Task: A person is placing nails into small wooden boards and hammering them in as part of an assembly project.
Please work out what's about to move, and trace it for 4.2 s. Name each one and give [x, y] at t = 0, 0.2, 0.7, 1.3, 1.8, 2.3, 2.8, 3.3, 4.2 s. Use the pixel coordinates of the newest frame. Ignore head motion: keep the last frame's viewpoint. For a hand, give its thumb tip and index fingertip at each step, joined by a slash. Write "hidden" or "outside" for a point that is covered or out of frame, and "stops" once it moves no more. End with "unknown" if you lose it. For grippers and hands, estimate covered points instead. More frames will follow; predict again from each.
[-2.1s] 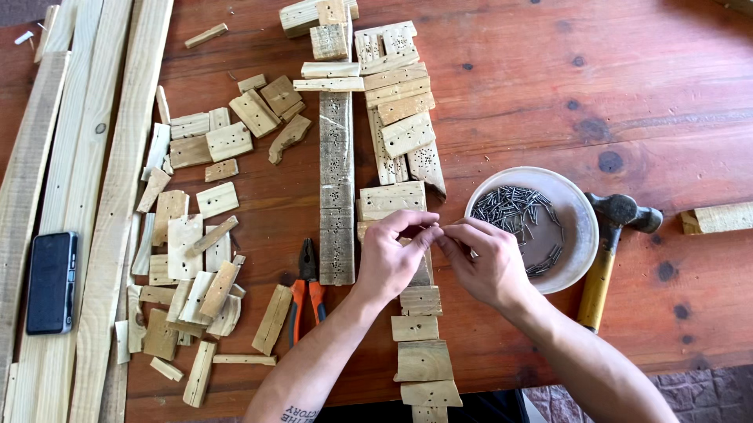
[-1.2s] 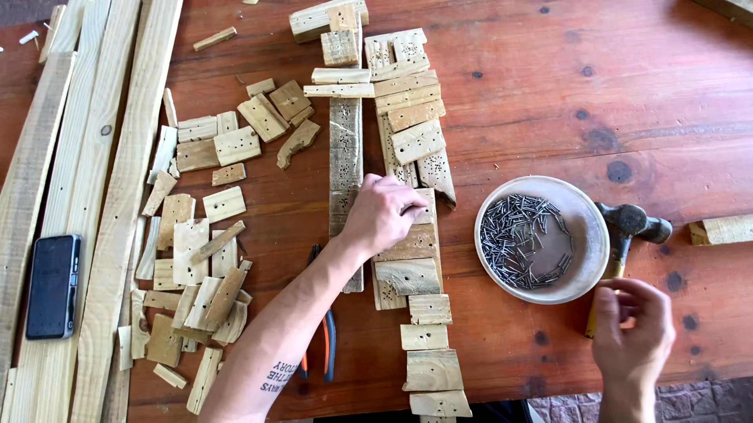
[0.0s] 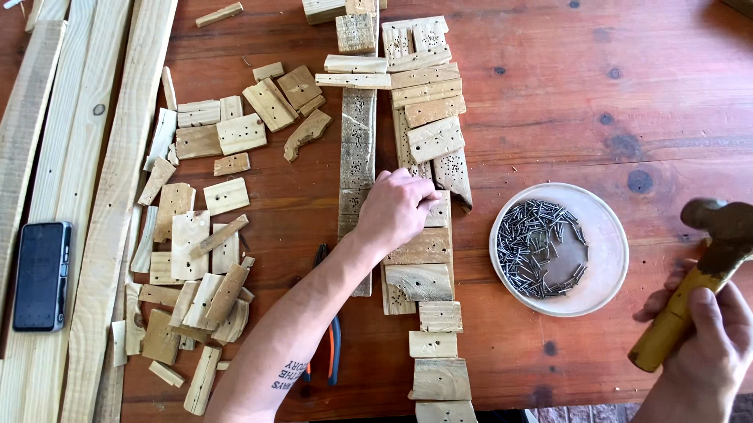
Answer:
ball-peen hammer with yellow handle: [704, 277] [657, 262] [550, 241] [528, 244] [495, 238] [488, 243] [487, 248] [496, 237] [495, 238]
pale rectangular board with nail holes: [434, 209] [436, 210] [430, 203] [436, 210] [437, 214] [436, 216] [416, 206] stops
left hand: [437, 199]/[434, 203] [441, 204]/[440, 207] [431, 190]/[437, 187] [435, 204]/[435, 204] [432, 207]/[435, 211] [433, 207]/[435, 211] [454, 253]/[440, 223] [470, 280]/[447, 222] [469, 276]/[449, 226]
right hand: [698, 291]/[684, 268] [650, 276]/[631, 257] [540, 244]/[528, 237] [514, 248]/[511, 259] [486, 240]/[482, 242] [479, 244]/[474, 246] [476, 248]/[473, 234] [487, 241]/[480, 232] [486, 243]/[480, 236]

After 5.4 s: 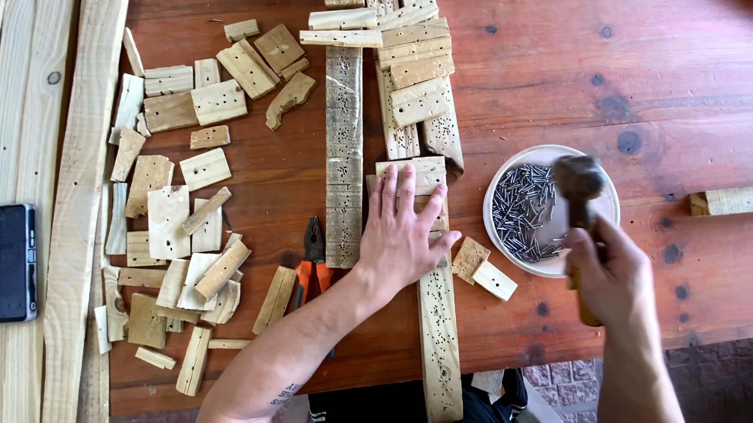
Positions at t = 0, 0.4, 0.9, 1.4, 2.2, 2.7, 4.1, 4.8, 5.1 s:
ball-peen hammer with yellow handle: [582, 231] [647, 255] [633, 258] stops
small steel nail: hidden hidden hidden hidden hidden hidden [468, 234] [386, 173] [384, 174]
left hand: [457, 233]/[443, 183] [456, 236]/[442, 186] [461, 246]/[451, 211] [507, 318]/[495, 314] [492, 296]/[488, 273] [506, 274]/[509, 252] [471, 238]/[469, 229] [385, 177]/[387, 179] [375, 175]/[379, 178]
right hand: [575, 235]/[565, 239] [630, 256]/[640, 254] [594, 377]/[593, 389] [471, 386]/[483, 365] [507, 327]/[527, 289] [566, 299]/[566, 286] [467, 243]/[466, 232] [639, 274]/[655, 264] [611, 275]/[645, 266]

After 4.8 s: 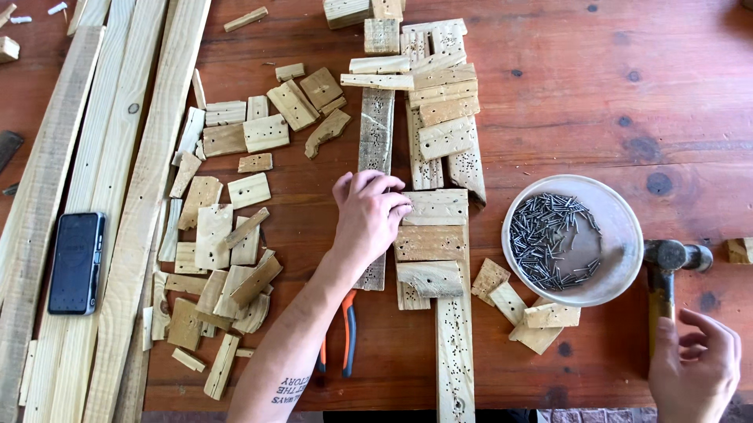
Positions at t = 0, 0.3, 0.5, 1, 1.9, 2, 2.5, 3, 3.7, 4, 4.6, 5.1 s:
ball-peen hammer with yellow handle: [661, 300] [661, 300] [660, 299] [709, 318] [510, 262] [508, 267] [496, 287] [497, 290] [478, 259] [452, 245] [441, 248] [446, 249]
left hand: [407, 208]/[409, 209] [397, 206]/[401, 209] [384, 216]/[395, 214] [389, 215]/[399, 206] [392, 204]/[393, 205] [383, 215]/[387, 212] [388, 220]/[387, 221] [397, 209]/[397, 210] [402, 213]/[401, 215] [402, 214]/[399, 213] [404, 216]/[403, 216] [403, 222]/[403, 218]
right hand: [669, 322]/[687, 313] [638, 321]/[676, 314] [632, 311]/[676, 303] [699, 326]/[694, 324] [502, 275]/[506, 275] [500, 279]/[502, 272] [490, 296]/[494, 292] [490, 300]/[492, 300] [476, 276]/[478, 241] [448, 257]/[449, 226] [439, 258]/[442, 228] [445, 260]/[448, 232]

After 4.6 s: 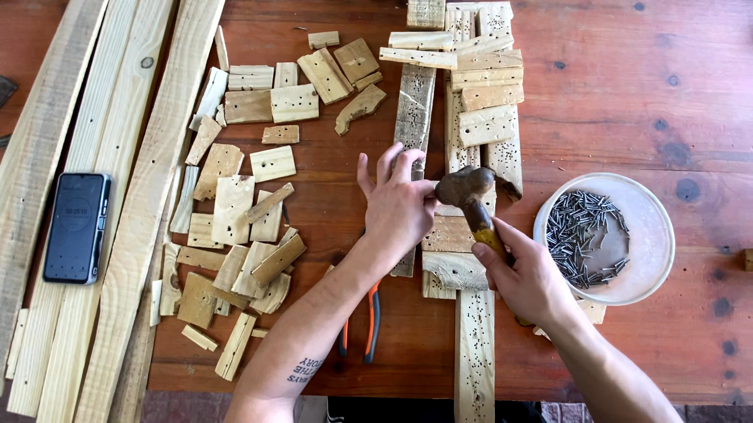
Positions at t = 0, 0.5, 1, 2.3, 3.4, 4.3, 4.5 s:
ball-peen hammer with yellow handle: [485, 236] [488, 238] [483, 240] [504, 244] [492, 231] [483, 234] [511, 241]
long gray plank riddled with holes: [411, 139] [411, 139] [411, 139] [378, 135] stops
orange-handled pliers: [368, 293] [368, 293] [368, 293] [362, 280] [350, 269] stops
left hand: [437, 202]/[436, 202] [436, 208]/[436, 204] [435, 209]/[436, 203] [383, 222]/[385, 194] [451, 219]/[433, 183] stops
right hand: [478, 247]/[479, 217] [482, 249]/[484, 221] [477, 249]/[481, 218] [499, 257]/[497, 226] [486, 243]/[486, 213] [477, 247]/[482, 216] [506, 257]/[505, 224]

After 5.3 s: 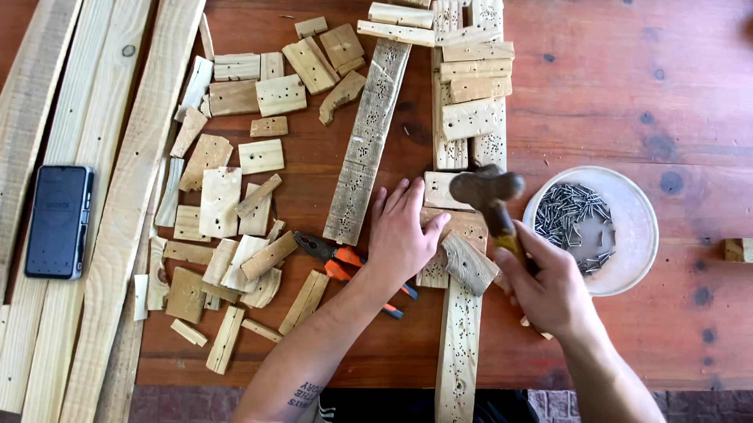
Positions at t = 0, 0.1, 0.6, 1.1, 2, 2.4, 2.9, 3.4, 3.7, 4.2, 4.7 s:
ball-peen hammer with yellow handle: [504, 237] [521, 250] [625, 304] [682, 305] [662, 298] stops
gray-streaked wood piece with curved edge: [469, 262] [469, 262] [469, 262] [469, 262] [469, 283] [472, 279] [473, 278] [473, 276] [474, 276] [473, 277] [466, 274]
small steel nail: hidden hidden hidden hidden hidden hidden hidden hidden hidden [539, 227] [470, 229]
left hand: [445, 218]/[419, 181] [444, 217]/[420, 184] [437, 192]/[432, 190] [476, 232]/[470, 206] [488, 280]/[484, 262] [492, 279]/[486, 261] [490, 281]/[489, 263] [489, 279]/[488, 261] [488, 279]/[488, 263] [485, 279]/[485, 263] [462, 246]/[464, 228]
right hand: [500, 256]/[498, 221] [515, 266]/[509, 232] [609, 318]/[622, 291] [664, 319]/[689, 296] [602, 284]/[627, 269] [555, 253]/[552, 247] [535, 235]/[541, 240] [514, 232]/[522, 233] [524, 248]/[529, 240] [547, 238]/[540, 226] [480, 237]/[478, 232]

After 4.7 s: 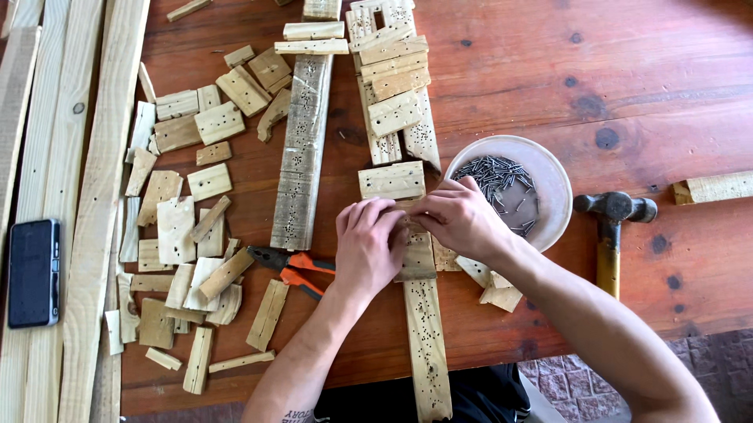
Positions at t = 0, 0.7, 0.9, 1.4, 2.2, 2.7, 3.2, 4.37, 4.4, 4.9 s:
ball-peen hammer with yellow handle: [608, 250] [608, 250] [608, 250] [617, 252] [464, 257] [463, 260] [460, 261] [480, 271] [487, 273] [610, 263]
left hand: [405, 233]/[403, 215] [410, 220]/[412, 219] [410, 219]/[411, 218] [410, 220]/[411, 219] [410, 223]/[412, 222] [408, 222]/[411, 227] [406, 223]/[407, 218] [380, 229]/[384, 209] [381, 229]/[384, 210] [384, 225]/[388, 207]
right hand: [417, 220]/[412, 216] [435, 224]/[426, 207] [593, 220]/[598, 213] [617, 237]/[603, 252] [453, 247]/[447, 253] [451, 253]/[448, 264] [449, 254]/[442, 250] [466, 270]/[475, 288] [472, 271]/[480, 289] [600, 260]/[609, 242]

